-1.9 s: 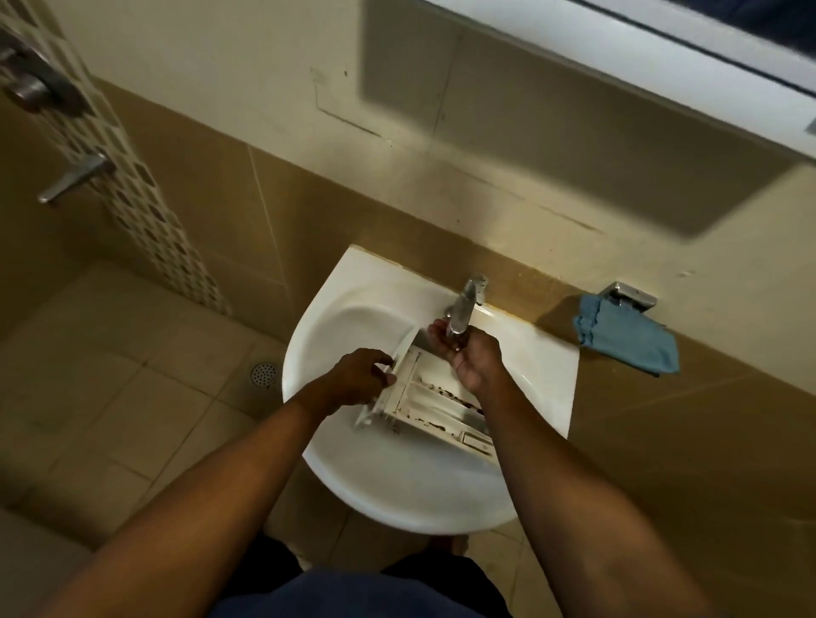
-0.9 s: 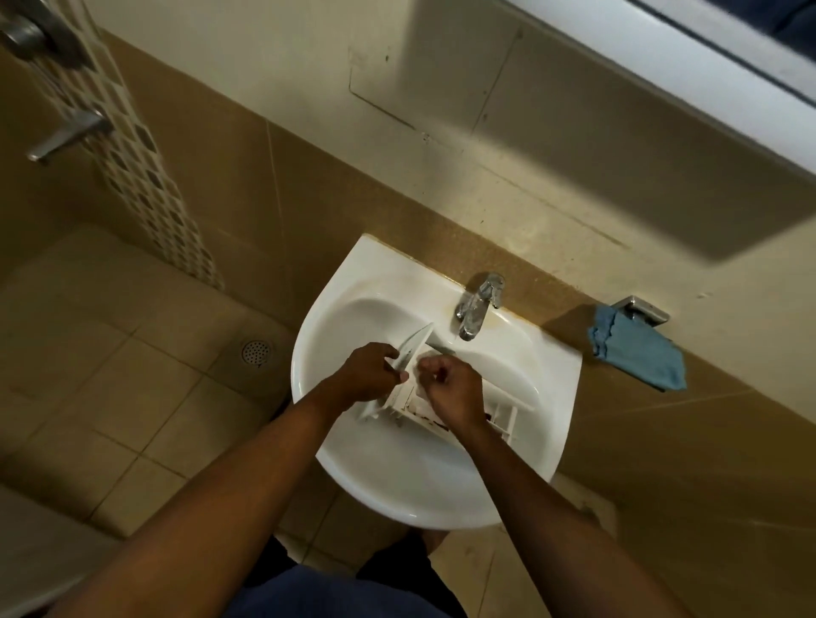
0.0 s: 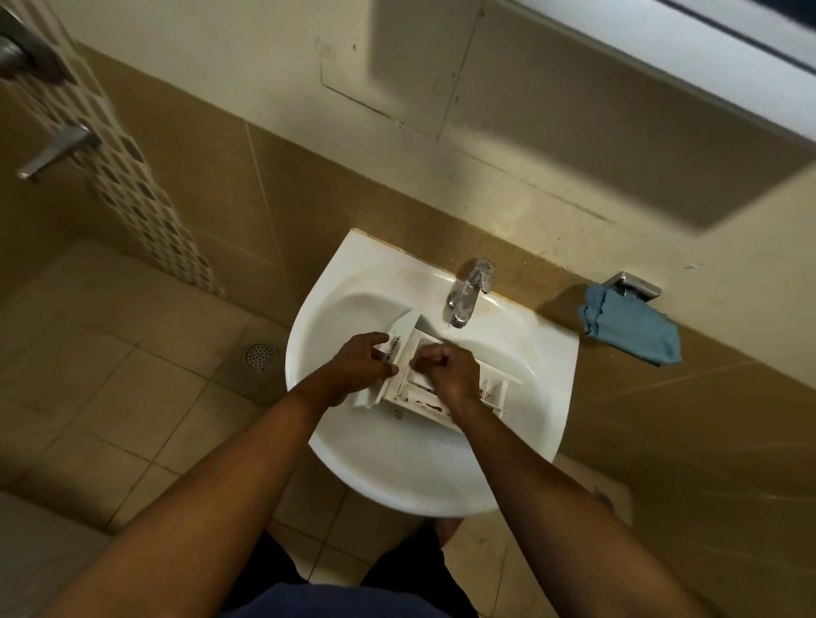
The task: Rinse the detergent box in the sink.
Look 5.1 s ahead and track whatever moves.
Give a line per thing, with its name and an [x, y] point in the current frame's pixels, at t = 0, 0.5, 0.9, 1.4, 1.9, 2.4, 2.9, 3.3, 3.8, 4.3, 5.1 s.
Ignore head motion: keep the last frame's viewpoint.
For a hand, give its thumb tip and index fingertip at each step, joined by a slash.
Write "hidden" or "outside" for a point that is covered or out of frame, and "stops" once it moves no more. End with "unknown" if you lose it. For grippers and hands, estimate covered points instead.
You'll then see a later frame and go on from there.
right hand: [407, 370]/[416, 358] [399, 386]/[420, 372] [412, 407]/[422, 377] [463, 321]/[443, 318] [461, 330]/[441, 326] [416, 373]/[397, 385] [412, 377]/[401, 392] [414, 415]/[416, 409] [392, 435]/[388, 397] [409, 445]/[400, 412] [472, 314]/[454, 317]

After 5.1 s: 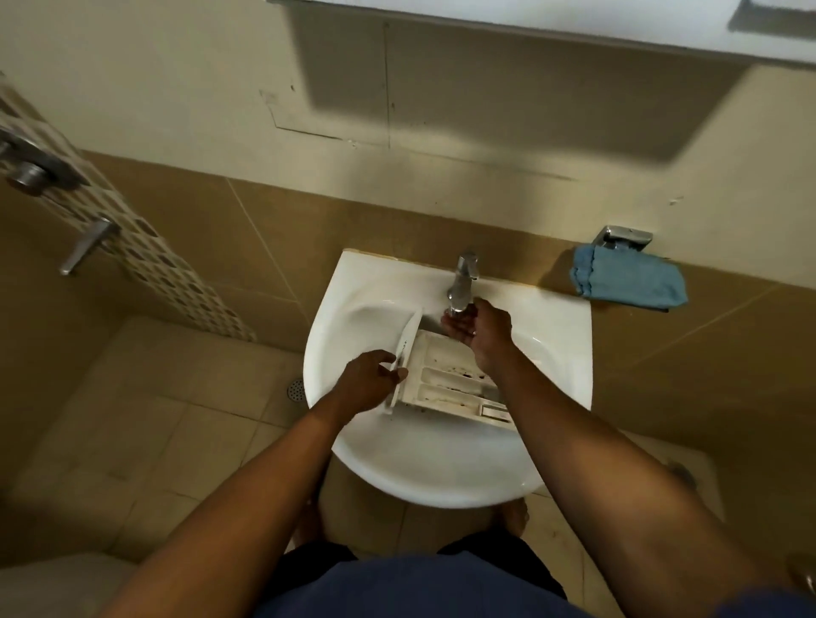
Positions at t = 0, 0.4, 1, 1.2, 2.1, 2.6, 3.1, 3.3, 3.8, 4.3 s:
left hand: [405, 367]/[394, 356] [403, 367]/[397, 366] [405, 367]/[401, 369] [403, 368]/[400, 377] [404, 373]/[394, 354] [406, 365]/[394, 351] stops
right hand: [470, 303]/[454, 310] [466, 298]/[446, 295] [433, 328]/[418, 339] [438, 335]/[425, 337] [448, 341]/[443, 325] [450, 353]/[441, 320] [438, 350]/[418, 325] [459, 357]/[439, 324] [463, 308]/[448, 308] [456, 315]/[428, 320]

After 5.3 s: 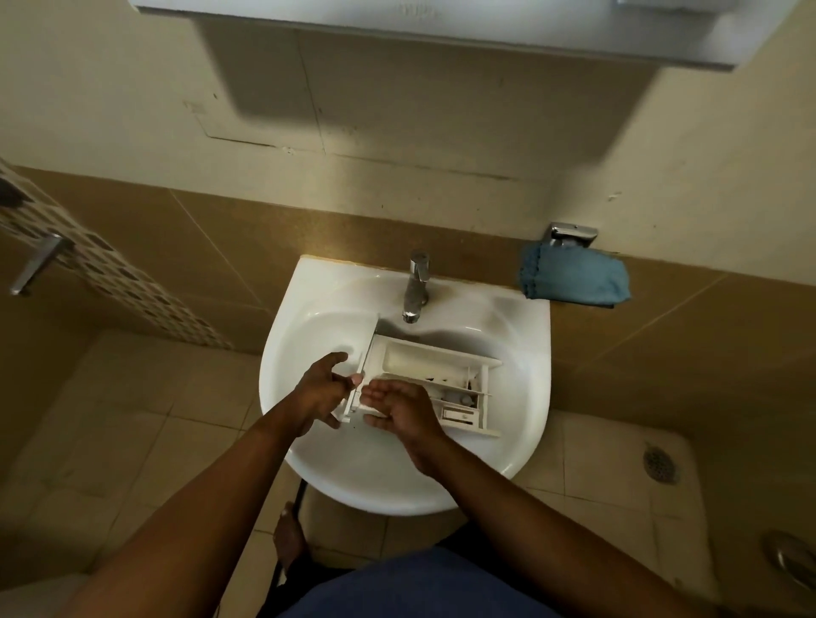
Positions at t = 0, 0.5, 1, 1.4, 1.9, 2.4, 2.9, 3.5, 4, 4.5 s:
right hand: [376, 397]/[365, 390] [378, 392]/[367, 393] [385, 401]/[374, 394] [393, 450]/[376, 411] [415, 316]/[395, 311] [423, 303]/[403, 303] [373, 353]/[356, 349] [375, 383]/[382, 356] [370, 393]/[372, 356] [389, 391]/[395, 370]

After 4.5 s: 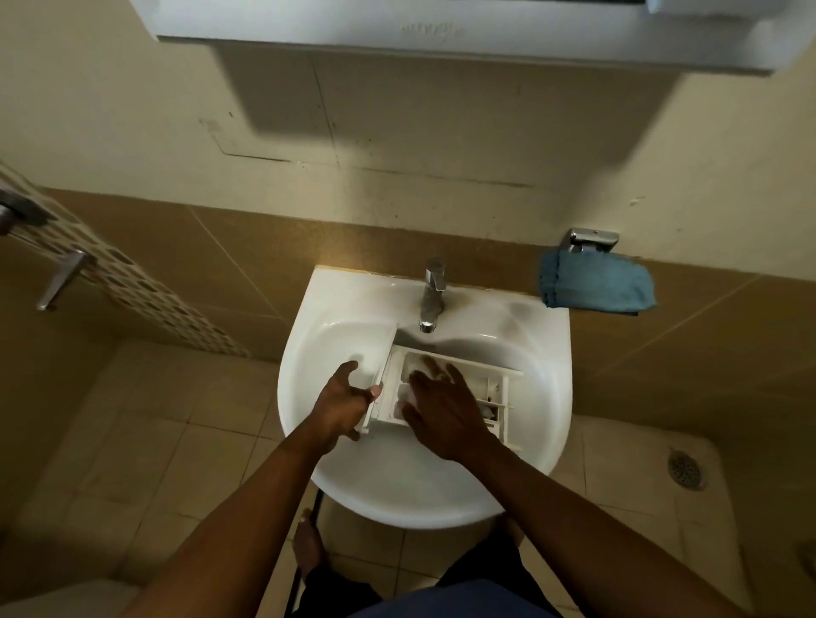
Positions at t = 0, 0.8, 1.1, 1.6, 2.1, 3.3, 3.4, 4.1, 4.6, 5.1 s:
right hand: [407, 401]/[413, 379] [395, 402]/[402, 371] [397, 438]/[398, 399] [430, 347]/[424, 354] [412, 361]/[393, 370] [414, 475]/[392, 421] [428, 466]/[408, 418] [400, 406]/[393, 391] [386, 429]/[392, 414] [404, 426]/[414, 415]

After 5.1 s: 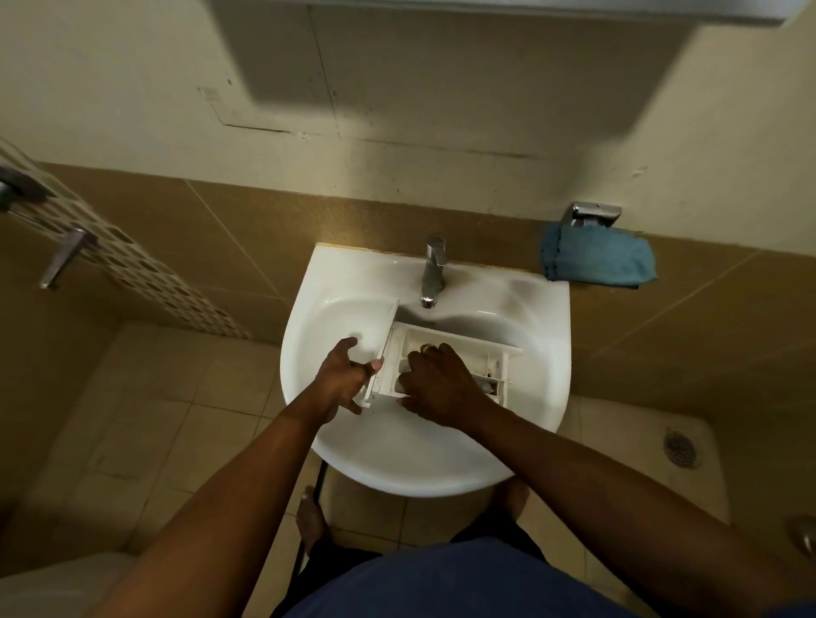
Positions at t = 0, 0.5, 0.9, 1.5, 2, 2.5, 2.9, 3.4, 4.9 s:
right hand: [405, 401]/[415, 390] [438, 285]/[426, 284] [391, 399]/[384, 377] [419, 423]/[420, 392] [427, 415]/[444, 402] [427, 393]/[443, 401] [435, 284]/[413, 290] [420, 338]/[397, 354] [393, 383]/[400, 379]

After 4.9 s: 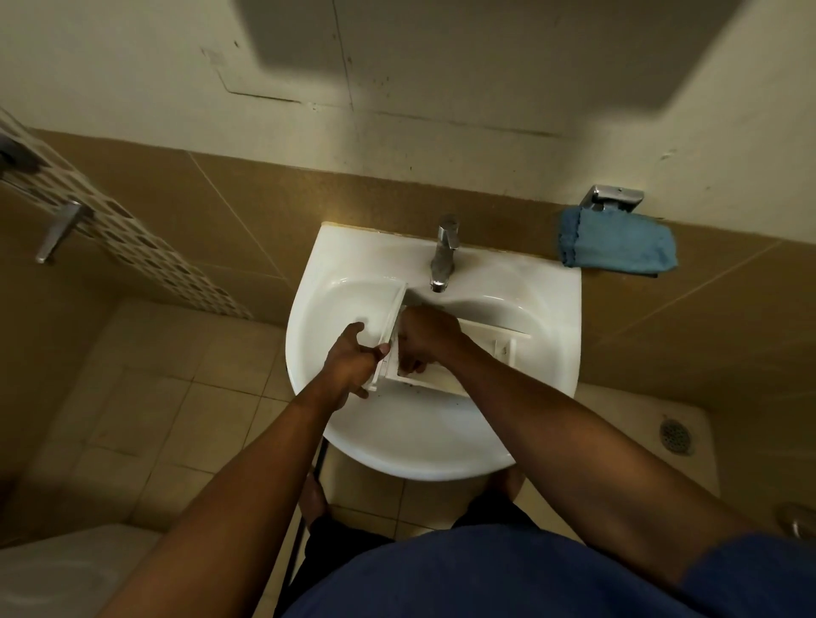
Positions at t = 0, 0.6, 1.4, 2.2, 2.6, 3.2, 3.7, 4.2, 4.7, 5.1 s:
left hand: [388, 345]/[361, 325] [388, 347]/[362, 325] [387, 345]/[362, 325] [388, 348]/[364, 325] [388, 348]/[364, 325] [394, 327]/[380, 318] [396, 329]/[376, 316] stops
right hand: [400, 368]/[408, 363] [405, 375]/[413, 377] [458, 277]/[443, 274] [443, 382]/[457, 397] [446, 397]/[459, 407] [449, 269]/[428, 271] [427, 309]/[414, 321] [458, 337]/[475, 352] [454, 343]/[472, 364] [442, 348]/[449, 363]

